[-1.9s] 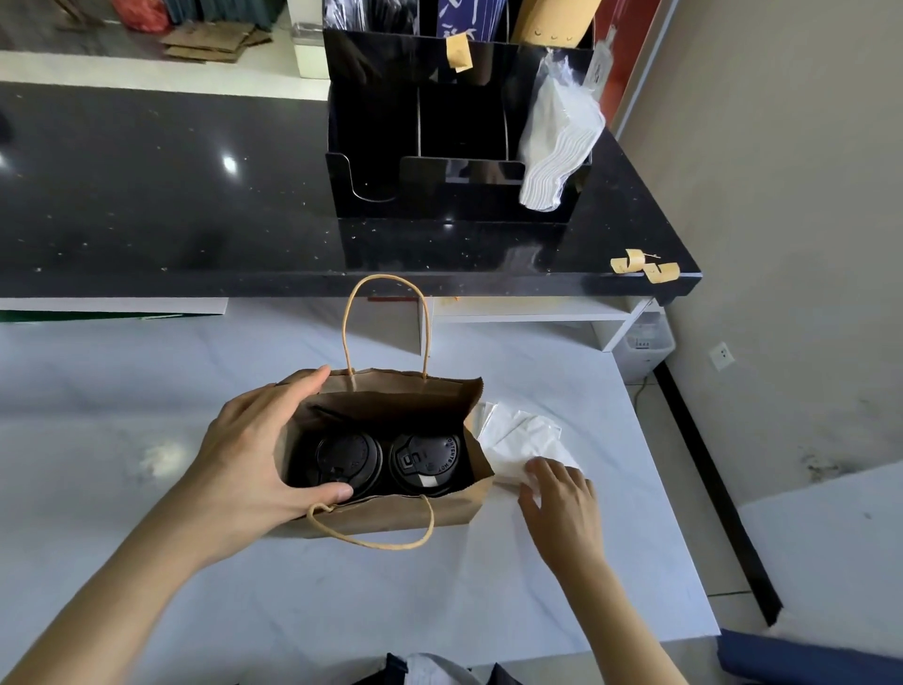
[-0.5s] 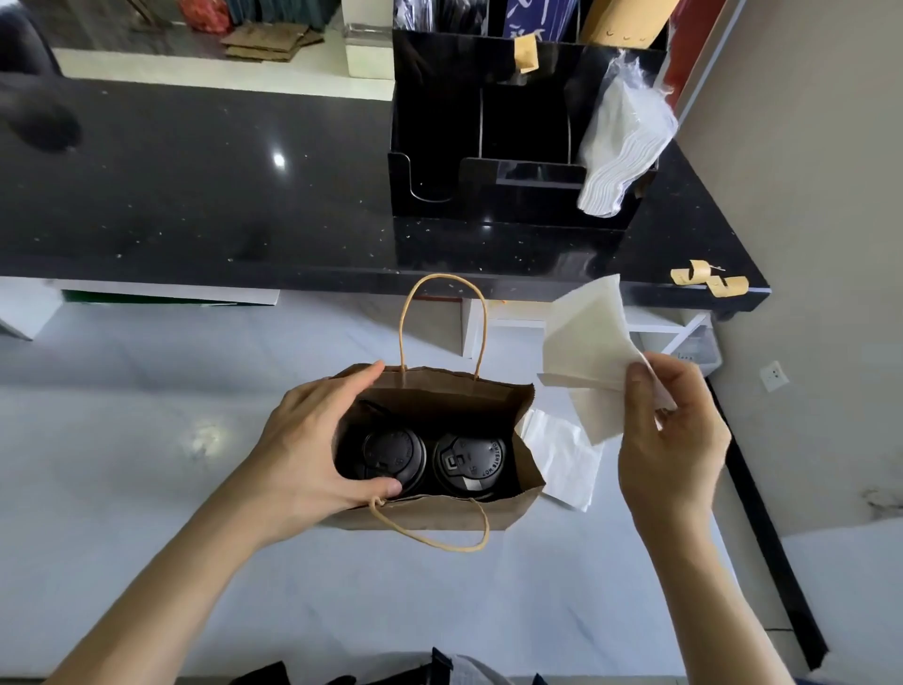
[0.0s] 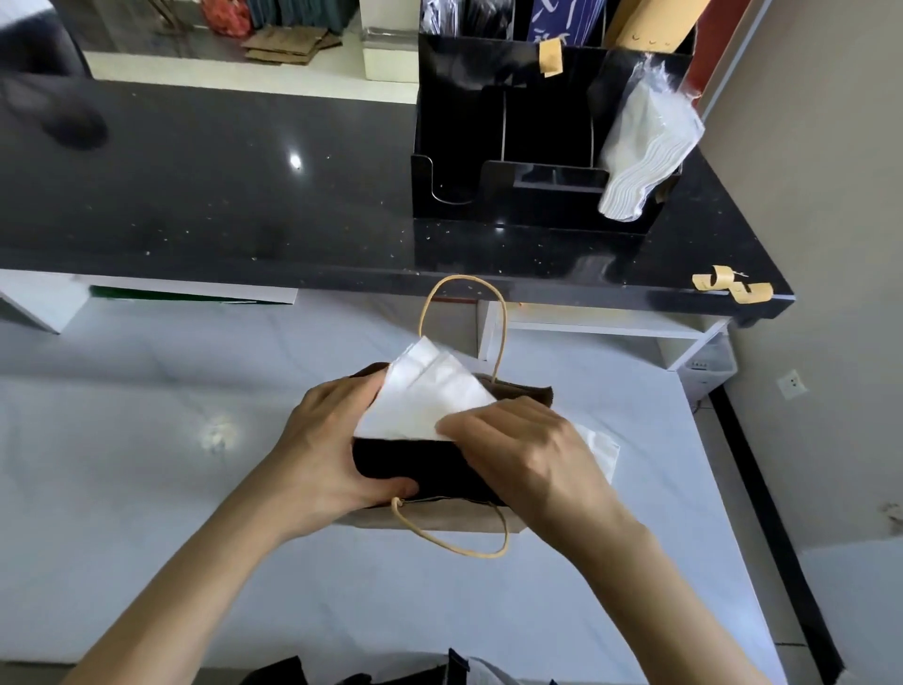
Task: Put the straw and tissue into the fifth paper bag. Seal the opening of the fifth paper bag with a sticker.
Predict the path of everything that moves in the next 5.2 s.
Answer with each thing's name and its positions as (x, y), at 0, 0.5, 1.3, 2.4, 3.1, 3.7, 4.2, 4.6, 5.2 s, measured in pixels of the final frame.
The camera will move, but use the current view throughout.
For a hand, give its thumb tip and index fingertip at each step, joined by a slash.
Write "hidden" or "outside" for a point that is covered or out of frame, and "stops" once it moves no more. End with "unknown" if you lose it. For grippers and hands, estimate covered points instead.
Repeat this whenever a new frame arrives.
brown paper bag with handles: (437, 473) (441, 462) (452, 469) (443, 475) (448, 470) (455, 471) (455, 471) (463, 469) (463, 470)
white tissue: (423, 395) (417, 441) (434, 439) (434, 439) hidden hidden hidden hidden hidden
left hand: (413, 498)/(412, 371) (412, 491)/(397, 359) (379, 426)/(391, 382) (354, 474)/(361, 462) (362, 453)/(340, 434) (424, 444)/(436, 416) (427, 444)/(435, 431) (439, 452)/(438, 442) (435, 450)/(441, 441)
right hand: (476, 439)/(455, 431) (436, 474)/(427, 456) (541, 402)/(535, 403) (526, 491)/(520, 486) (530, 463)/(555, 443) (538, 447)/(537, 430) (538, 445)/(537, 425) (582, 401)/(580, 384) (722, 298)/(727, 282)

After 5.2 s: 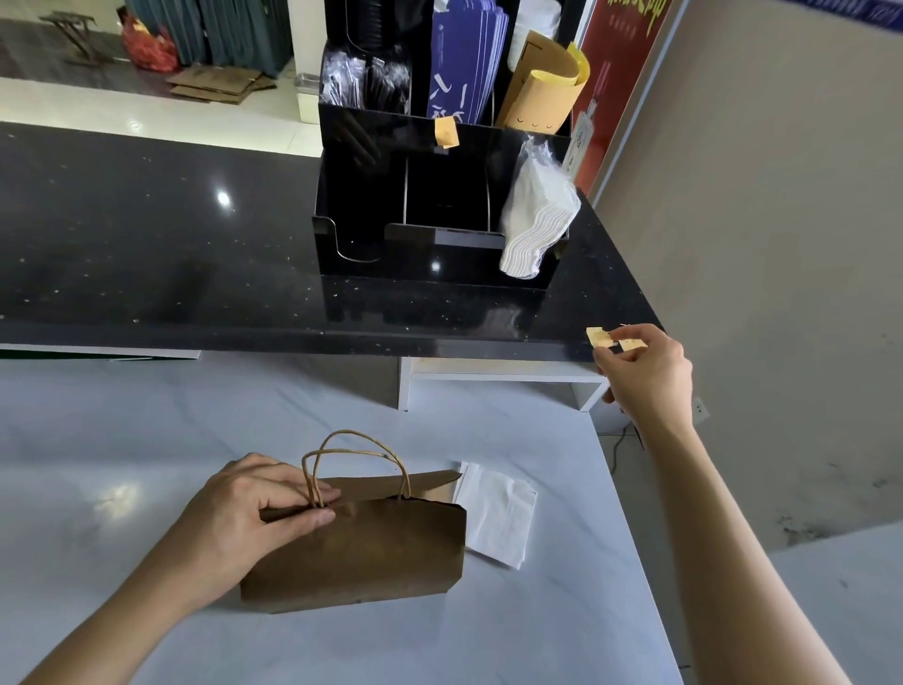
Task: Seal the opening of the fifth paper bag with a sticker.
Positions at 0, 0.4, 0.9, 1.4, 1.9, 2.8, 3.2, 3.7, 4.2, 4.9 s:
brown paper bag with handles: (361, 544) (360, 539) (360, 537) (362, 536) (361, 540) (373, 549) stops
tan sealing sticker: (601, 336) (601, 340) (597, 317) (488, 392) (462, 440) (446, 430) (447, 465) (443, 477) (446, 493) (448, 503)
left hand: (332, 525)/(338, 514) (327, 519)/(335, 514) (329, 515)/(339, 508) (333, 513)/(340, 502) (338, 504)/(354, 489) (425, 498)/(426, 490) (425, 495)/(428, 490) (427, 496)/(426, 486) (425, 496)/(433, 494) (424, 497)/(440, 490)
right hand: (607, 351)/(612, 336) (611, 362)/(609, 346) (595, 321)/(603, 327) (474, 409)/(486, 410) (461, 447)/(462, 461) (440, 439)/(447, 451) (447, 478)/(448, 485) (441, 481)/(452, 500) (448, 509)/(448, 495) (454, 511)/(458, 523)

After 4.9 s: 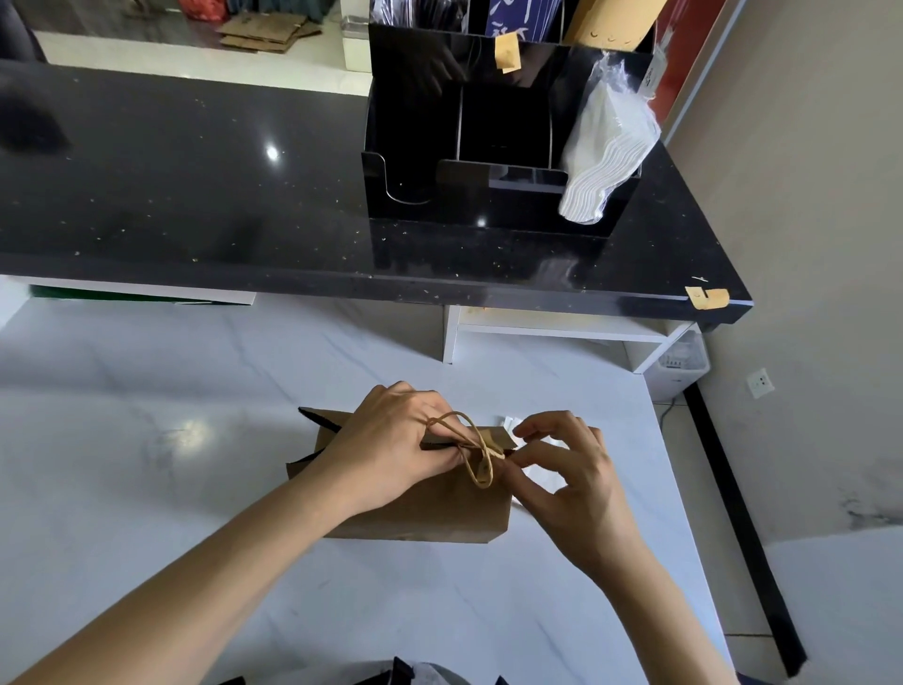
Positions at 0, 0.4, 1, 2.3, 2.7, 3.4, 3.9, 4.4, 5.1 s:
brown paper bag with handles: (423, 494) (423, 494) (424, 495) (429, 490) (426, 490) (411, 487) (407, 490) (393, 493) (388, 491)
tan sealing sticker: (707, 297) (707, 297) (707, 297) (707, 297) (710, 294) (600, 341) (535, 422) (419, 474) (307, 438)
left hand: (471, 446)/(487, 440) (471, 446)/(480, 442) (469, 443)/(475, 445) (471, 453)/(474, 447) (467, 455)/(471, 447) (408, 457)/(409, 423) (328, 478)/(340, 401) (322, 463)/(332, 426) (318, 467)/(320, 437)
right hand: (502, 460)/(505, 473) (491, 461)/(488, 438) (489, 456)/(475, 433) (716, 326)/(724, 300) (711, 295)/(715, 295) (597, 349)/(596, 349) (532, 435)/(523, 442) (426, 491)/(419, 499) (325, 461)/(311, 458)

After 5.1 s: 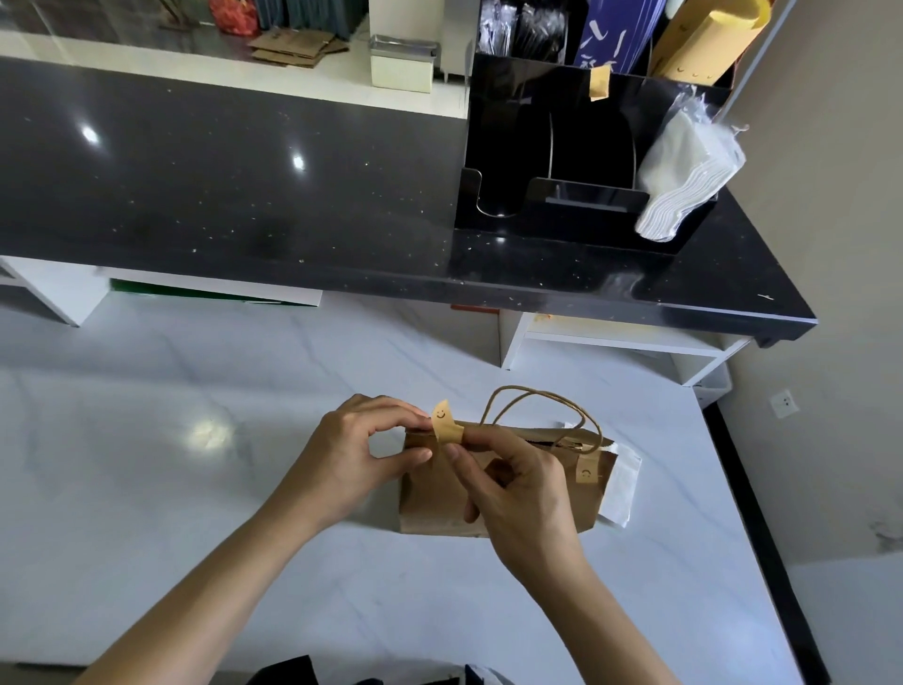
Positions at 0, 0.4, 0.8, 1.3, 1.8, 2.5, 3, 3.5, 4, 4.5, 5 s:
tan sealing sticker: (446, 424) (444, 410) (440, 407) (440, 412) (437, 418) (438, 431) (441, 437) (443, 443) (446, 446) (455, 452) (455, 452)
left hand: (425, 456)/(430, 427) (427, 453)/(428, 404) (425, 449)/(442, 388) (427, 444)/(445, 384) (425, 446)/(452, 396) (427, 439)/(448, 415) (428, 436)/(449, 418) (440, 431)/(447, 420) (443, 431)/(450, 422) (441, 463)/(446, 419) (437, 469)/(449, 419)
right hand: (450, 447)/(446, 443) (445, 434)/(440, 429) (442, 432)/(436, 430) (442, 435)/(436, 422) (443, 437)/(436, 426) (443, 461)/(438, 444) (450, 472)/(443, 464) (448, 479)/(442, 471) (460, 483)/(450, 473) (615, 445)/(622, 426) (580, 471)/(582, 443)

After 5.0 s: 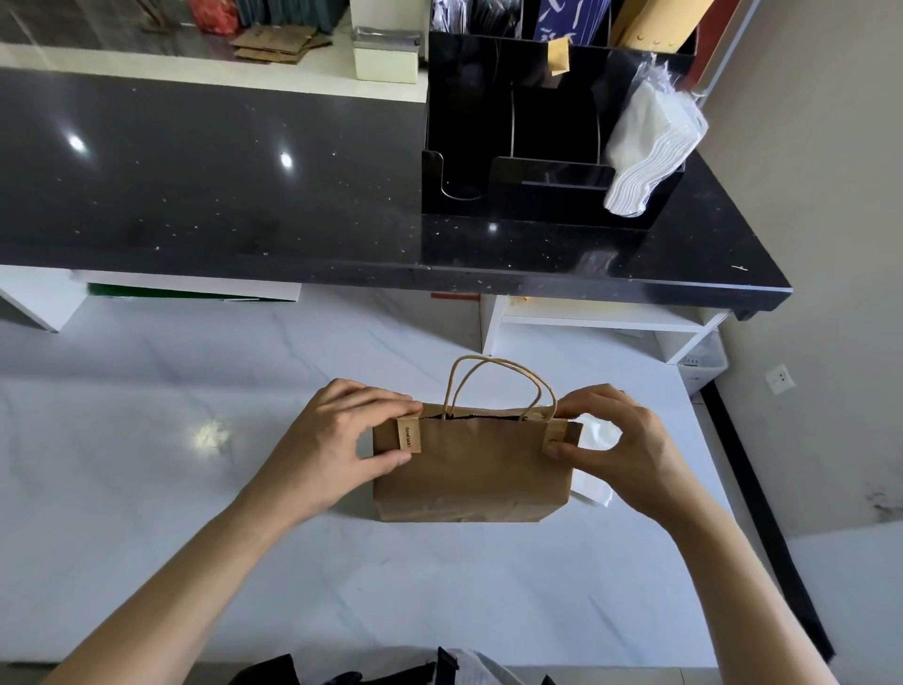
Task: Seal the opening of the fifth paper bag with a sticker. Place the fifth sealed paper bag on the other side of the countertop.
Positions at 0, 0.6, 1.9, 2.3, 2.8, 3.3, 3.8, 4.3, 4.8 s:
brown paper bag with handles: (474, 465) (475, 464) (474, 462) (476, 466) (468, 461) (293, 470) outside outside hidden
left hand: (407, 455)/(417, 406) (404, 452)/(415, 406) (413, 486)/(372, 382) (433, 509)/(393, 442) (417, 517)/(366, 461) (249, 572)/(84, 527) outside unknown
right hand: (551, 451)/(549, 423) (547, 440)/(547, 420) (530, 489)/(565, 394) (526, 511)/(547, 429) (520, 473)/(531, 404) (371, 438)/(369, 396) outside outside outside

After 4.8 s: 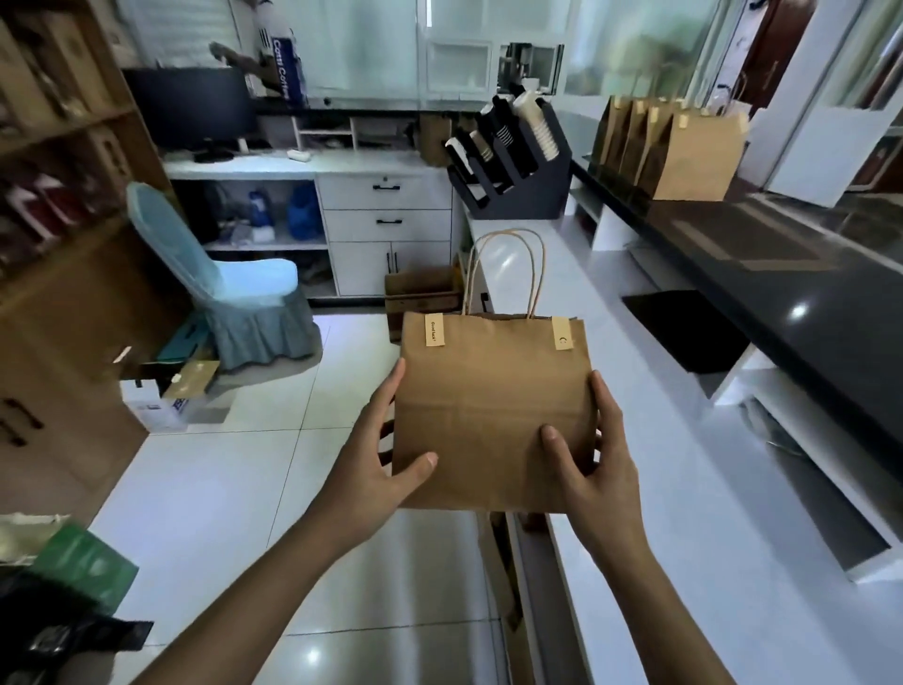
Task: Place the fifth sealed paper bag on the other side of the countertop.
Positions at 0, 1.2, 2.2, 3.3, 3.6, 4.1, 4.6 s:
brown paper bag with handles: (492, 412) (459, 200) (579, 135) (698, 147) (706, 149) stops
left hand: (437, 446)/(401, 356) (430, 223)/(411, 173) (558, 161)/(554, 117) (671, 186)/(682, 139) (678, 189)/(691, 144) (683, 196)/(696, 150) (687, 193)/(700, 150)
right hand: (548, 425)/(598, 368) (488, 208)/(516, 180) (611, 140)/(644, 132) (751, 161)/(768, 166) (755, 165)/(773, 170) stops

